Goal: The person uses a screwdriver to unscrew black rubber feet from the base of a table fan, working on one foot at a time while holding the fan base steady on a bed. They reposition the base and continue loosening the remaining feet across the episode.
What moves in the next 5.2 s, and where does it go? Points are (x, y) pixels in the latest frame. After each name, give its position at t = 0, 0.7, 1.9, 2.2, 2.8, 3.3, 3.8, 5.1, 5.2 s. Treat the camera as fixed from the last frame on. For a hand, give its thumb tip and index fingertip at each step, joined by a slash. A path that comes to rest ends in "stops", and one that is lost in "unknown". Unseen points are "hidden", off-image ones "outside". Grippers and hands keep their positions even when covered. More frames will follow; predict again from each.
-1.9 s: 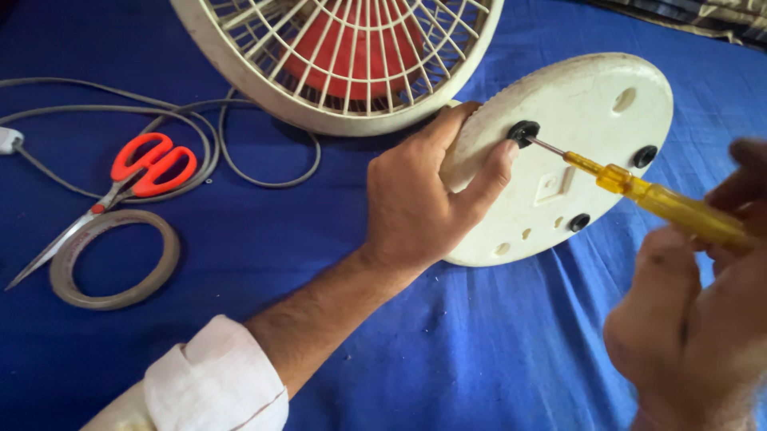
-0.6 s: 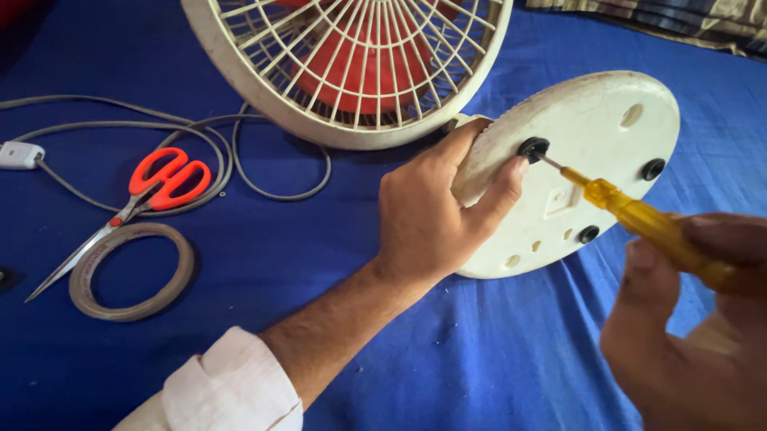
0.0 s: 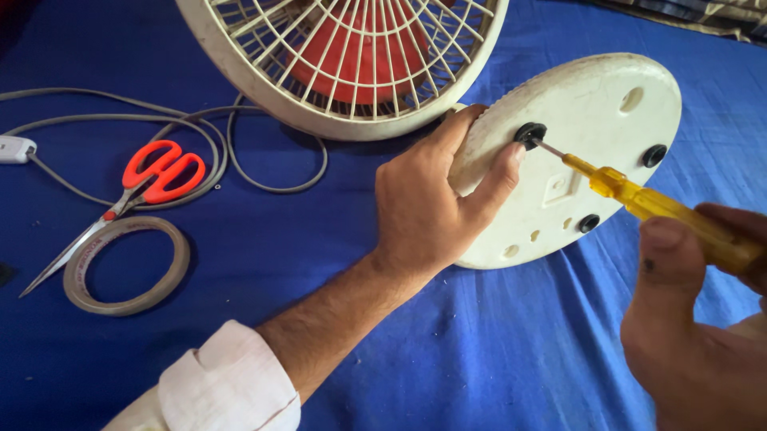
right hand: (654, 253)/(691, 252) (683, 228)/(681, 233) (676, 231)/(698, 222) (658, 257)/(692, 212) (669, 236)/(684, 212) (656, 239)/(695, 235) (688, 252)/(663, 285) (670, 240)/(689, 235) (669, 236)/(690, 232)

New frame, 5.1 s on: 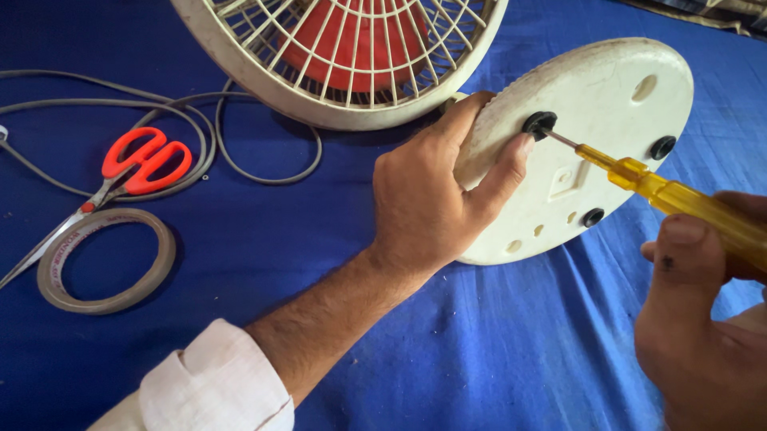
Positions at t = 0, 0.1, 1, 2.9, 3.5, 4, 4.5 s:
yellow-handled screwdriver: (653, 188) (653, 188) (649, 195) (619, 198) (618, 206) (614, 217) (617, 214)
right hand: (681, 238)/(697, 233) (680, 235)/(700, 230) (669, 224)/(671, 235) (651, 193)/(638, 205) (638, 224)/(685, 187) (617, 236)/(675, 226) (624, 253)/(668, 234)

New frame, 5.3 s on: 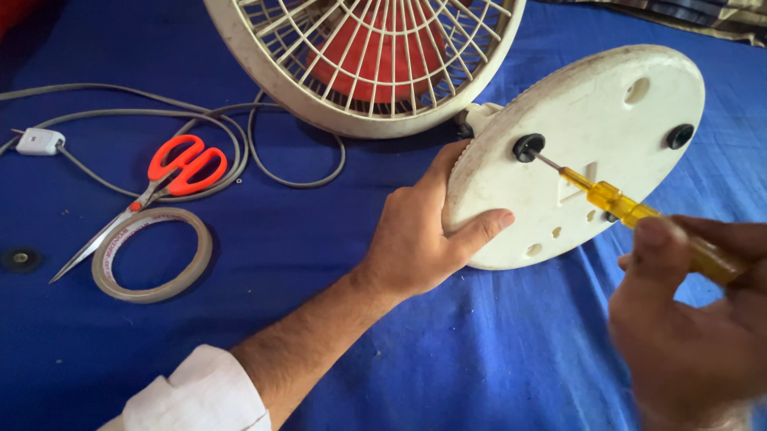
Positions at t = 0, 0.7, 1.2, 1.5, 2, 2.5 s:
right hand: (649, 237)/(684, 240) (662, 240)/(665, 252) (642, 259)/(677, 243) (635, 252)/(668, 246) (670, 230)/(658, 266) (624, 269)/(660, 252)

